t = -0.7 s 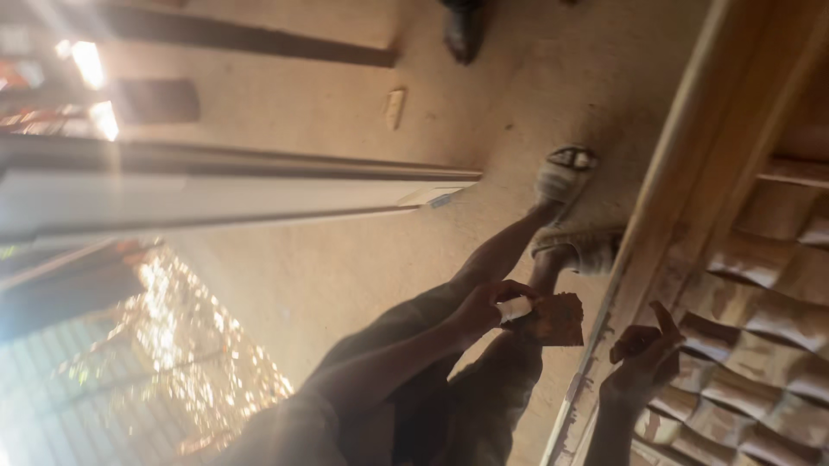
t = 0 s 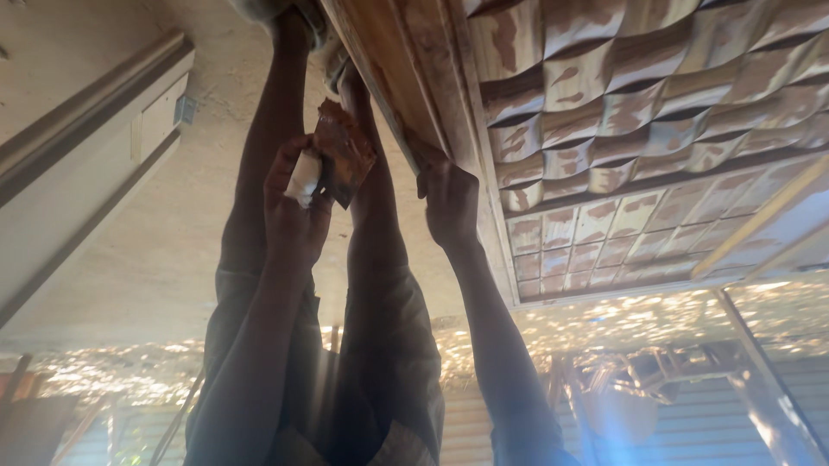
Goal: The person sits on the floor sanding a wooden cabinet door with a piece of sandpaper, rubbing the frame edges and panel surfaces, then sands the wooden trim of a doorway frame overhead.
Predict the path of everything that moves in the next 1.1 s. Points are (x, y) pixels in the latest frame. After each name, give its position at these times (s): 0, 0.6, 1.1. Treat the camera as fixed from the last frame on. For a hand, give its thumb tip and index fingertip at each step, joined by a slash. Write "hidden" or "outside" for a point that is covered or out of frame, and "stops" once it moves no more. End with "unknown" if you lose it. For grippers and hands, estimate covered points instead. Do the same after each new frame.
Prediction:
putty knife with white handle and brown filler on the blade: (334, 158) (320, 147) (319, 142)
left hand: (302, 164)/(304, 142) (291, 160)/(292, 132) (285, 149)/(291, 122)
right hand: (442, 156)/(413, 139) (442, 167)/(418, 154) (438, 139)/(404, 130)

